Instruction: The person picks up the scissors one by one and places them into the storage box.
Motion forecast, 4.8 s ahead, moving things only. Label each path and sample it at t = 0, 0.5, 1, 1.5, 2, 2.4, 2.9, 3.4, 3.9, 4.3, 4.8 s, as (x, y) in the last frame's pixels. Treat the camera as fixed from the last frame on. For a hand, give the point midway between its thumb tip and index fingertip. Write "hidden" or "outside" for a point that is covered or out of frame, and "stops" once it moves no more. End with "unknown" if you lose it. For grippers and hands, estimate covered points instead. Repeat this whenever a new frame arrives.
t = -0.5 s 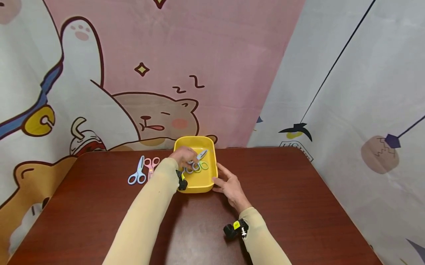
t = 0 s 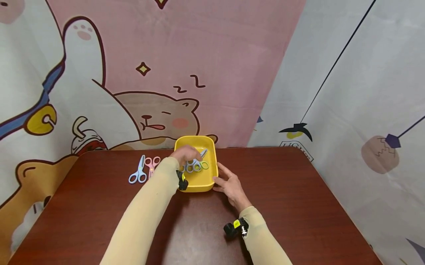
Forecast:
left hand: (205, 158) (204, 157) (203, 158) (195, 161) (191, 165) (185, 168) (177, 170) (167, 167) (159, 166) (155, 167) (151, 169)

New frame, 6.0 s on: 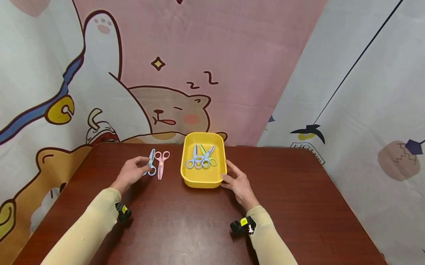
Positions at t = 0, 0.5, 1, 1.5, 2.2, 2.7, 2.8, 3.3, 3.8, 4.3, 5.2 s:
light blue scissors: (150, 163) (150, 163) (149, 163) (148, 164) (146, 166) (143, 164) (142, 165) (142, 166) (141, 164) (142, 162) (146, 158)

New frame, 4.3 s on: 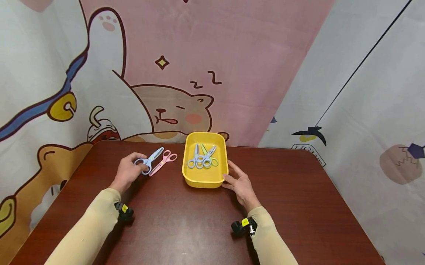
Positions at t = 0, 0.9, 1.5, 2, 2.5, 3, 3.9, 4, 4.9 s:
light blue scissors: (149, 160) (155, 157) (160, 156) (162, 155) (166, 154) (172, 152) (178, 150) (179, 149) (184, 147)
left hand: (151, 162) (155, 160) (159, 159) (163, 158) (167, 158) (172, 157) (179, 153) (179, 153) (184, 150)

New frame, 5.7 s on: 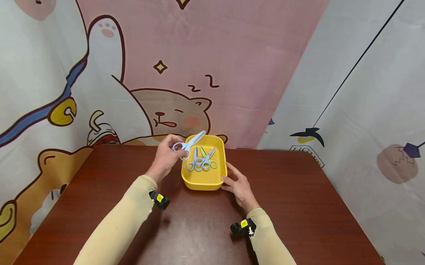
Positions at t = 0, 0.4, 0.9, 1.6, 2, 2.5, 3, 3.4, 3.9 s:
light blue scissors: (189, 145) (190, 143) (193, 144) (196, 145) (197, 145) (198, 145) stops
left hand: (189, 148) (191, 146) (194, 147) (197, 146) (199, 147) stops

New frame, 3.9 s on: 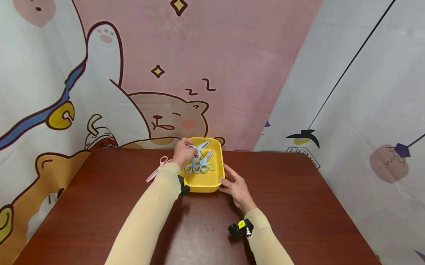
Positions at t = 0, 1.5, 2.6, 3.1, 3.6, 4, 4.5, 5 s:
light blue scissors: (199, 149) (199, 158) stops
left hand: (199, 150) (200, 154) (199, 148) (198, 149) (198, 148) (196, 149) (190, 150) (183, 152)

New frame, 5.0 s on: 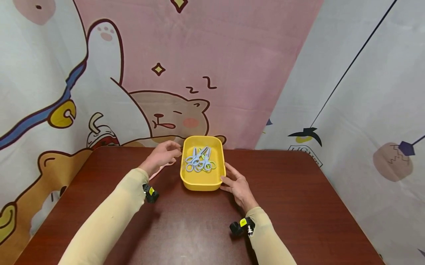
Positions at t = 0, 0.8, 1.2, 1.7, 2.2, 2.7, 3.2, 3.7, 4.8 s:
left hand: (184, 150) (176, 154) (174, 156) (172, 159) (171, 160) (170, 161) (169, 164) (165, 170) (165, 170)

